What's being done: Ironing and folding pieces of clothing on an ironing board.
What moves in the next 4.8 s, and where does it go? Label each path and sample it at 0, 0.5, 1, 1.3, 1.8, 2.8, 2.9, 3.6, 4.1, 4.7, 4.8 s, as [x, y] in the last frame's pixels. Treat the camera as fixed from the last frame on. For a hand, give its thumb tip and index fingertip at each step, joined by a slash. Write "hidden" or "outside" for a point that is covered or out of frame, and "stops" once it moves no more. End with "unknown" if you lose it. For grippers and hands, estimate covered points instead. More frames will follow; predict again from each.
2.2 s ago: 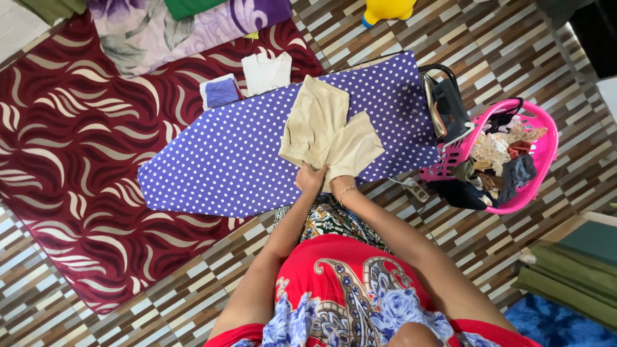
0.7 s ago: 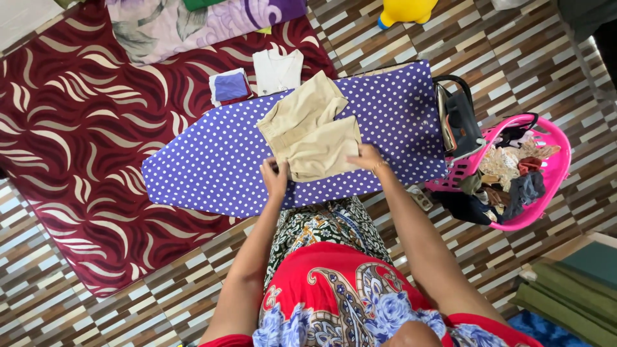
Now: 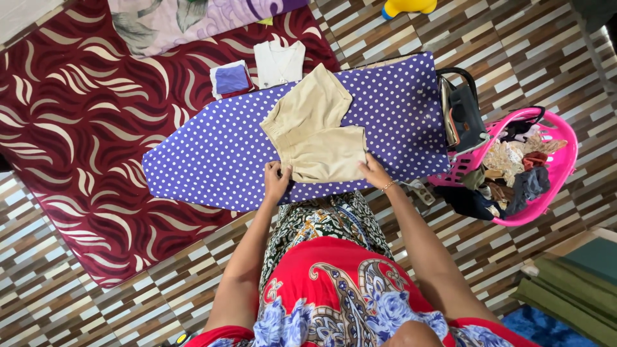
beige shorts: [312, 129] [314, 130] [315, 118] [324, 107] stops
grey and silver clothes iron: [463, 116] [463, 116] [463, 116] [463, 116] [473, 96] [391, 154] [373, 140] [353, 136] [374, 124] [346, 138] [349, 144]
left hand: [290, 164]/[283, 169] [325, 166]/[325, 149] [338, 176]/[334, 136] [351, 162]/[341, 120] [292, 158]/[285, 141] [301, 154]/[299, 125] [299, 149]/[290, 124] [305, 155]/[298, 121] stops
right hand: [356, 162]/[359, 157] [337, 157]/[335, 138] [358, 124]/[367, 111] [398, 93]/[405, 78] [473, 86]/[493, 76] [383, 153]/[400, 147] [364, 144]/[377, 134] [345, 144]/[360, 131] [366, 129]/[383, 118] [336, 148]/[352, 140] [341, 152]/[359, 144]

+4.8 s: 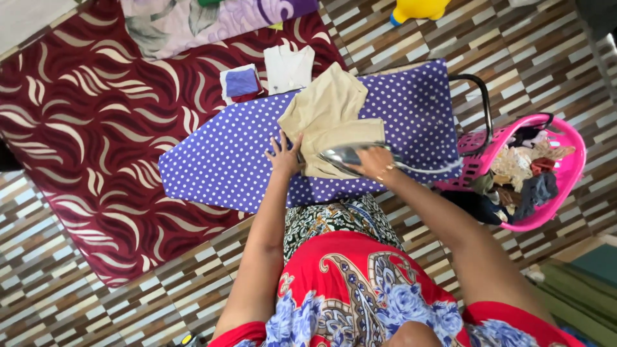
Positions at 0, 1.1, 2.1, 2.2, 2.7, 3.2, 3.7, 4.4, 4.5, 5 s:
beige shorts: [329, 122] [329, 122] [329, 122] [329, 122] [329, 122] [329, 122] [329, 122] [328, 123] [322, 135] [298, 161]
grey and silver clothes iron: [354, 158] [388, 155] [368, 148] [353, 154] [373, 157] [401, 156] [470, 126] [458, 124] [460, 122] [458, 133]
left hand: [307, 166]/[302, 132] [309, 167]/[305, 131] [307, 167]/[304, 132] [307, 168]/[304, 132] [308, 168]/[305, 132] [306, 168]/[304, 131] [302, 160]/[299, 126] [348, 169]/[352, 155] [335, 180]/[338, 171] [318, 194]/[318, 175]
right hand: [345, 166]/[363, 158] [375, 162]/[393, 157] [356, 144]/[374, 147] [338, 159]/[361, 156] [362, 160]/[383, 157] [389, 156]/[407, 156] [467, 119]/[484, 120] [449, 124]/[470, 115] [448, 125]/[474, 102] [326, 159]/[339, 165]

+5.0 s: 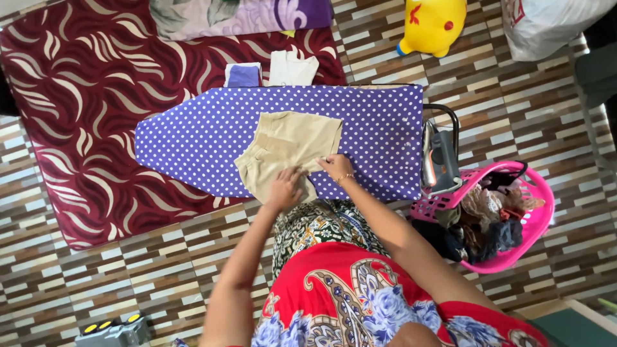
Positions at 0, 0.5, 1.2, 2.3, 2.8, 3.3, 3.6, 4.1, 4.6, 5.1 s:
beige shorts: [287, 154] [304, 155] [312, 153] [318, 160] [318, 160] [311, 166] stops
grey and silver clothes iron: [441, 159] [441, 159] [441, 159] [451, 152] [334, 161] [337, 157] [330, 158] [329, 152] [358, 163] [329, 150]
left hand: [301, 192]/[305, 173] [310, 177]/[316, 158] [296, 125]/[290, 117] [291, 148]/[284, 126] [291, 135]/[294, 134] [295, 143]/[290, 146] [298, 141]/[289, 141] [295, 130]/[290, 132] stops
right hand: [316, 160]/[327, 168] [342, 168]/[348, 173] [326, 147]/[345, 127] [451, 139]/[464, 147] [325, 163]/[342, 164] [327, 161]/[345, 155] [320, 168]/[336, 160] [319, 150]/[337, 147] [358, 157]/[375, 155] [329, 141]/[337, 147]

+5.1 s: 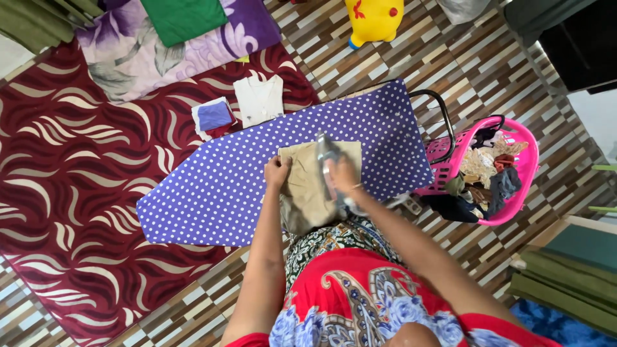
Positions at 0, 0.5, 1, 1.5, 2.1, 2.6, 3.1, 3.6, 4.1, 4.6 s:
beige shorts: [313, 185] [313, 187] [316, 186] [320, 182] [319, 176] [318, 140] [328, 141] [321, 151] stops
grey and silver clothes iron: [331, 166] [335, 168] [353, 169] [400, 154] [442, 136] [445, 138] [445, 138] [429, 140] [360, 177] [358, 171]
left hand: [290, 156]/[284, 163] [292, 159]/[281, 160] [293, 158]/[282, 158] [293, 156]/[285, 157] [288, 152]/[276, 139] [277, 122]/[273, 114] [293, 191]/[299, 181] [296, 188]/[294, 187] [304, 191]/[297, 184] [305, 196]/[297, 189]
right hand: [327, 157]/[335, 159] [329, 161]/[341, 162] [349, 163]/[361, 160] [402, 140]/[415, 140] [432, 115]/[437, 109] [359, 106]/[360, 103] [373, 173]/[369, 171] [428, 130]/[445, 122] [347, 195]/[357, 181] [344, 173]/[356, 162]

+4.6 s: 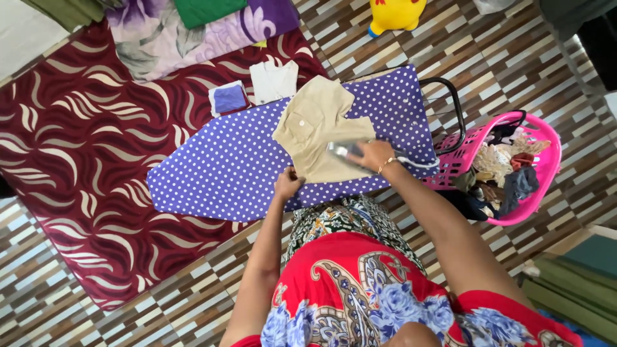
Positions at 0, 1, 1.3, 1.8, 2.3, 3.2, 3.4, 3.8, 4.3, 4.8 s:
grey and silver clothes iron: [359, 155] [359, 150] [388, 152] [352, 139] [355, 155] [360, 140] [330, 164] [341, 155] [344, 171] [381, 161]
left hand: [305, 178]/[298, 170] [305, 167]/[294, 164] [299, 168]/[286, 157] [317, 168]/[316, 147] [315, 171]/[314, 150] [279, 173]/[277, 162] [276, 168]/[276, 164] [293, 170]/[289, 169] [293, 167]/[291, 174] [289, 165]/[287, 171]
right hand: [344, 157]/[358, 147] [349, 144]/[365, 141] [379, 138]/[395, 142] [350, 124]/[360, 128] [349, 144]/[361, 144] [352, 144]/[363, 141] [314, 178]/[322, 162] [327, 154]/[337, 144] [327, 175]/[341, 171] [372, 162]/[385, 159]

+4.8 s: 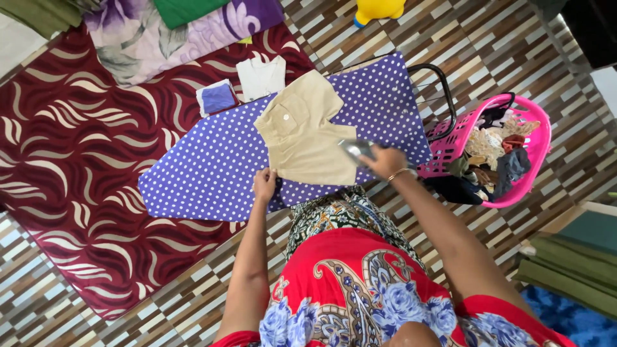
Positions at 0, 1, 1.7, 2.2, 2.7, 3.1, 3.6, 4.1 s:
beige shorts: [304, 130] [301, 139] [290, 144] stops
grey and silver clothes iron: [367, 156] [395, 136] [322, 130] [332, 152] [314, 141] [322, 155] [340, 160] [316, 131]
left hand: [276, 167]/[274, 173] [340, 164]/[351, 147] [292, 177]/[295, 152] [306, 188]/[284, 157] [297, 184]/[281, 146] stops
right hand: [358, 157]/[371, 154] [391, 125]/[406, 120] [318, 127]/[330, 117] [324, 155]/[336, 149] [299, 143]/[312, 136] [310, 159]/[321, 153] [337, 163]/[348, 154] [303, 128]/[317, 119]

